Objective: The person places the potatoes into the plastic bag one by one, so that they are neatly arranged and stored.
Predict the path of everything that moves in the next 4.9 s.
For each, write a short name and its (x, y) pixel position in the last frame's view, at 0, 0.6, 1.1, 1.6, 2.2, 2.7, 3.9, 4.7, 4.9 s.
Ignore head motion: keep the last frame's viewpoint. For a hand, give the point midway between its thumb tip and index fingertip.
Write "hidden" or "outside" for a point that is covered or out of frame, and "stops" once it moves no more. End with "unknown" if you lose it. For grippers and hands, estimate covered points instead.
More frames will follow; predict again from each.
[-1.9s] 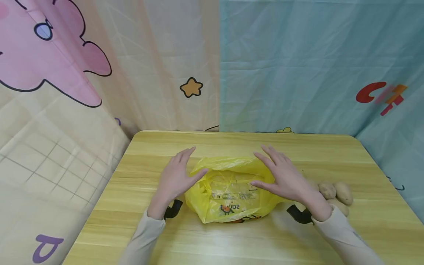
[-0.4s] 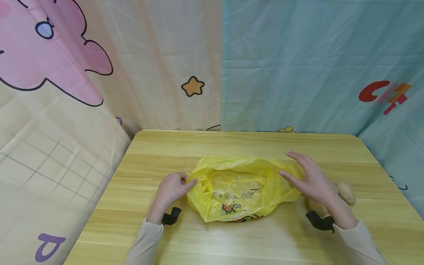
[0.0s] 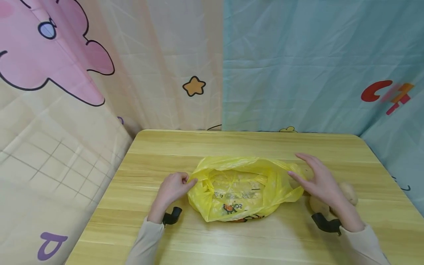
right hand: (292, 165) (308, 164) (310, 172) (309, 181) (306, 185) (305, 185) (307, 183) (309, 179) (309, 178)

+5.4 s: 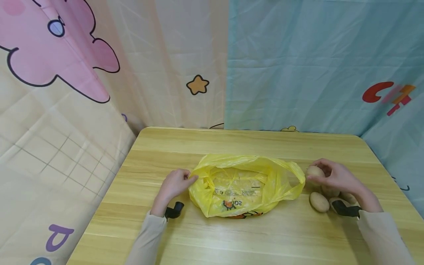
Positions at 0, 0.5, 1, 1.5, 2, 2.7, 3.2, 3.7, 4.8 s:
light brown potato: (315, 174) (317, 170) (316, 168) (313, 166) (308, 167) (297, 168) (283, 169) (272, 170) (256, 172)
right hand: (310, 173) (311, 169) (310, 167) (307, 166) (302, 168) (291, 170) (278, 173) (267, 173) (252, 176)

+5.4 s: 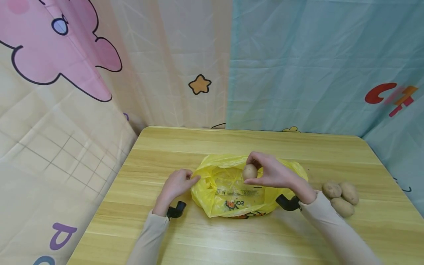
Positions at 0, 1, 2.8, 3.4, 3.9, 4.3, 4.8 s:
light brown potato: (250, 173) (239, 175) (231, 178) (229, 177) stops
right hand: (245, 177) (234, 180) (225, 181) (223, 179) (221, 177) stops

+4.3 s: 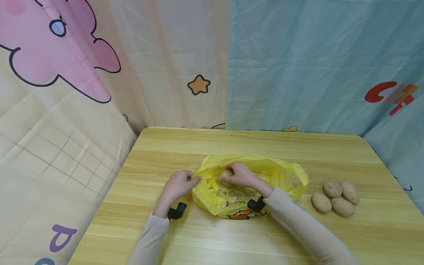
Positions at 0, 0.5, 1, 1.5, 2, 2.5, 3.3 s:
right hand: (220, 175) (220, 175) (220, 175) (227, 177) (234, 182) (246, 178) (269, 167)

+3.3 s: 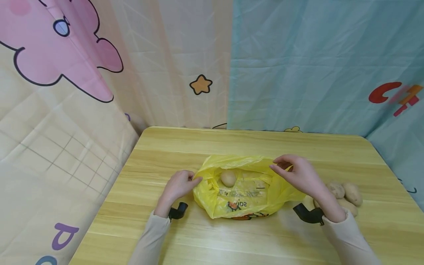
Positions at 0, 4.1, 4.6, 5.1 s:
right hand: (271, 167) (332, 184) (332, 183) (334, 191)

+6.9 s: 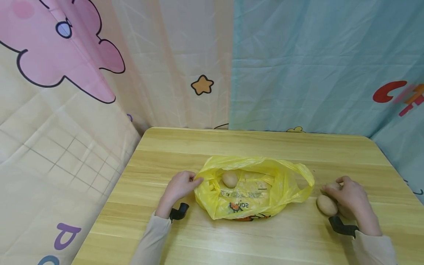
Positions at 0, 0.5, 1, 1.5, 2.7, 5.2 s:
light brown potato: (335, 189) (335, 189) (335, 189) (336, 190) (338, 183) (323, 173)
right hand: (333, 185) (332, 185) (333, 186) (334, 184) (336, 178) (321, 173)

